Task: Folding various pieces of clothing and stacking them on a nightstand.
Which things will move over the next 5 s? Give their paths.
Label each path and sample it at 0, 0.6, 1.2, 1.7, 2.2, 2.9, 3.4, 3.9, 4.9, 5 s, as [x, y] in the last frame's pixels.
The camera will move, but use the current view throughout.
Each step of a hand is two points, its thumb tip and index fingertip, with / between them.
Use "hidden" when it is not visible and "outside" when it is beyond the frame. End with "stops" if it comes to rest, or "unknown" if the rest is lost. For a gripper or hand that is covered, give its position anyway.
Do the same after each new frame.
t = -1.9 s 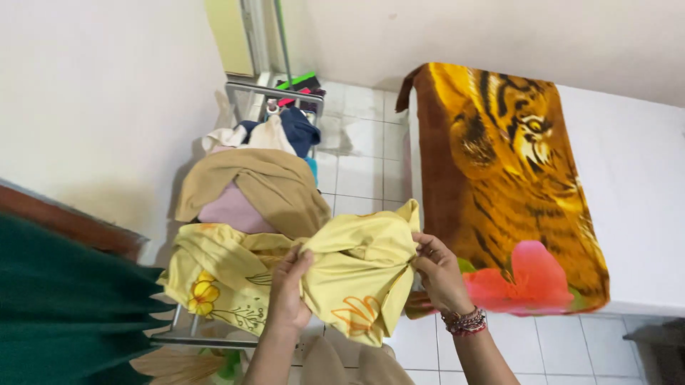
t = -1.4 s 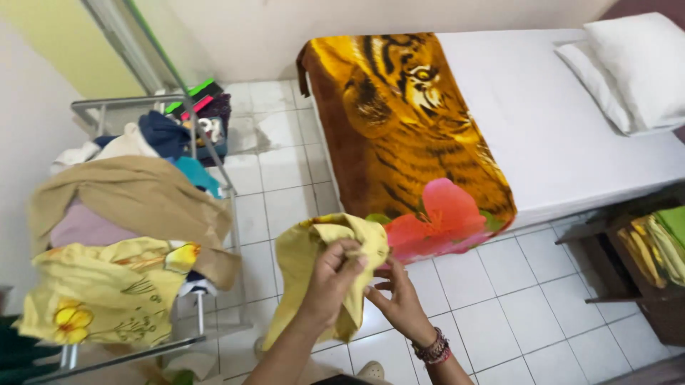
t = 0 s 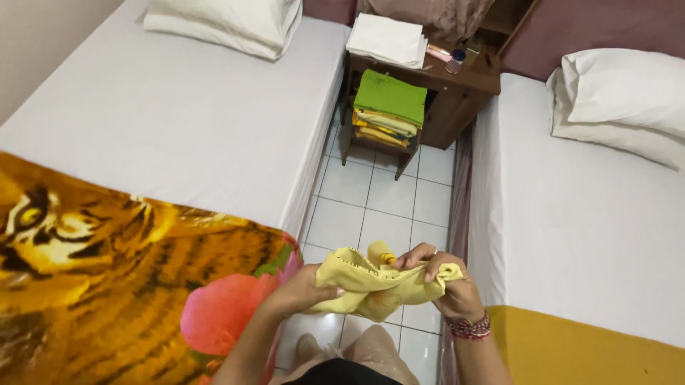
yellow floral pillowcase: [375, 283] [361, 131] [299, 99] [259, 78] [254, 18] [224, 18] [255, 102] [260, 120] [257, 124] [253, 123]
left hand: [340, 291]/[335, 258] [362, 129]/[360, 115] [265, 107]/[260, 103] [223, 82]/[220, 81] [252, 7]/[250, 4] [170, 74]/[169, 73] [263, 176]/[263, 176] [281, 177]/[279, 176] [301, 155]/[296, 151] [300, 153]/[294, 150]
right hand: [436, 267]/[431, 276] [393, 132]/[386, 118] [331, 53]/[317, 49] [313, 76]/[317, 77] [265, 29]/[259, 31] outside [315, 56]/[315, 59] [312, 79]/[316, 82] [211, 124]/[206, 122] [209, 122]/[206, 119]

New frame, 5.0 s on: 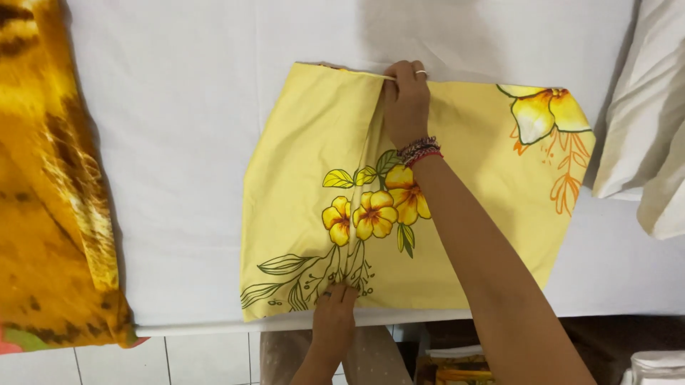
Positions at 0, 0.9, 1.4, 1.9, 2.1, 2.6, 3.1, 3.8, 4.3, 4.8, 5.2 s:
yellow floral pillowcase: [401, 195] [410, 196] [412, 191] [402, 195] [345, 195] [408, 204] [440, 198] [439, 182] [427, 190] [417, 188] [433, 200]
left hand: [349, 309]/[355, 295] [366, 323]/[364, 298] [282, 282]/[260, 275] [260, 315]/[255, 311] [206, 337]/[204, 337] [417, 344]/[421, 331] [470, 327]/[481, 315] [442, 272]/[447, 248] [403, 253]/[405, 217] [347, 314]/[364, 295] [353, 309]/[361, 302]
right hand: [385, 83]/[389, 76] [370, 104]/[383, 75] [286, 88]/[295, 77] [258, 77]/[239, 52] [171, 50]/[147, 22] [466, 94]/[459, 89] [528, 103]/[539, 97] [468, 205]/[484, 177] [429, 259]/[442, 229] [468, 288]/[488, 285] [502, 305]/[516, 291]

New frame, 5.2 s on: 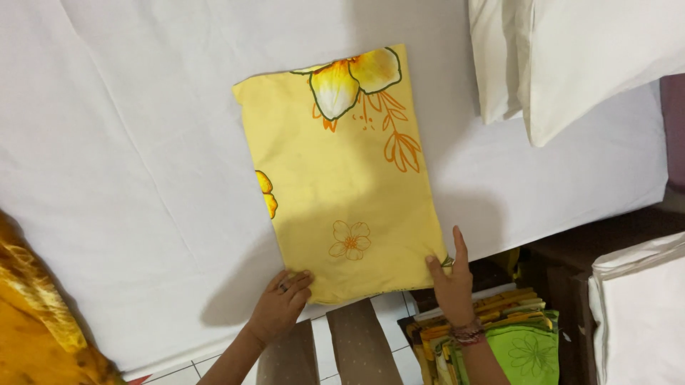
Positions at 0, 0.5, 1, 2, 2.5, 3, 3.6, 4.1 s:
yellow floral pillowcase: [342, 176] [332, 124] [343, 198] [342, 204] [342, 198] [336, 203] outside outside
left hand: [301, 300]/[306, 291] [255, 123]/[255, 124] [294, 229]/[261, 223] [323, 216]/[306, 188] [314, 266]/[289, 238] [286, 231]/[276, 222] [488, 375]/[490, 353] [505, 361]/[514, 341]
right hand: [432, 253]/[447, 235] [404, 86]/[396, 86] [409, 189]/[438, 171] [341, 203]/[344, 173] [373, 238]/[378, 213] [402, 201]/[413, 199] outside outside

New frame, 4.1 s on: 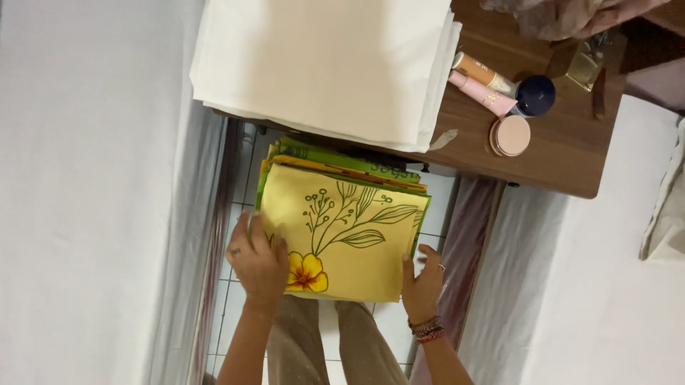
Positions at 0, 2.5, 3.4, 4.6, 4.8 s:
yellow floral pillowcase: [342, 233] hidden hidden [324, 214] [324, 214]
left hand: [282, 226]/[261, 207] outside outside unknown
right hand: [401, 250]/[409, 247] outside outside outside outside

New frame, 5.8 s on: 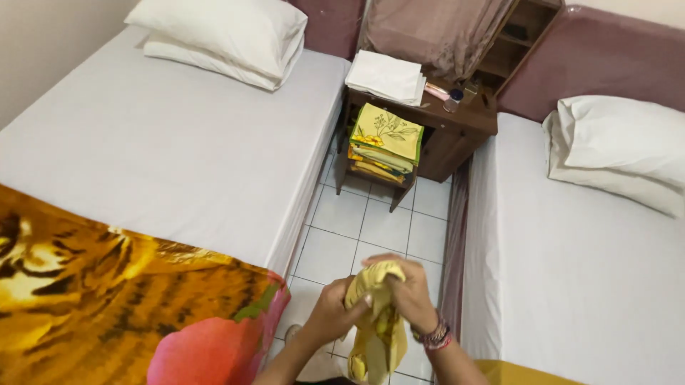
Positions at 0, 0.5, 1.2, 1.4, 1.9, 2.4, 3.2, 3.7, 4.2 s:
yellow floral pillowcase: [377, 315] [401, 154] [313, 101] [286, 100] [256, 96] [261, 127] [209, 91] [232, 135] [263, 154]
left hand: [367, 296]/[360, 274] [309, 186]/[310, 180] [270, 151]/[274, 156] [246, 145]/[248, 149] [210, 129]/[208, 130] [249, 194]/[234, 197] [183, 170]/[188, 172] [251, 216]/[258, 217] [285, 227]/[289, 230]
right hand: [390, 270]/[372, 262] [480, 126]/[473, 121] [361, 75]/[356, 72] [332, 76]/[330, 77] [298, 80]/[293, 75] [325, 124]/[327, 113] [271, 56]/[270, 60] [310, 99]/[308, 101] [331, 116]/[333, 114]

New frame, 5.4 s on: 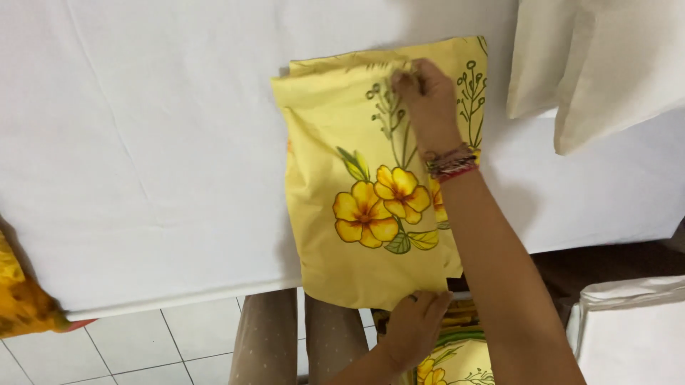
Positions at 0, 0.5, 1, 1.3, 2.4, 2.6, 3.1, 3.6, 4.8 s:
yellow floral pillowcase: [375, 182] [390, 163] [354, 146] [318, 112] [310, 136] [313, 137] [311, 132] [317, 131] [313, 112]
left hand: [439, 315]/[447, 294] [459, 286]/[463, 256] [253, 91]/[258, 101] [283, 177]/[243, 152] [244, 166]/[216, 154] [215, 155]/[224, 147] [229, 143]/[227, 135] [234, 94]/[213, 89] [226, 118]/[222, 121]
right hand: [394, 82]/[398, 78] [472, 72]/[485, 65] [443, 76]/[451, 84] [342, 153]/[358, 121] [383, 155]/[406, 139] [395, 135]/[409, 139] [396, 108]/[410, 118] [400, 47]/[412, 62] [357, 150]/[373, 118]

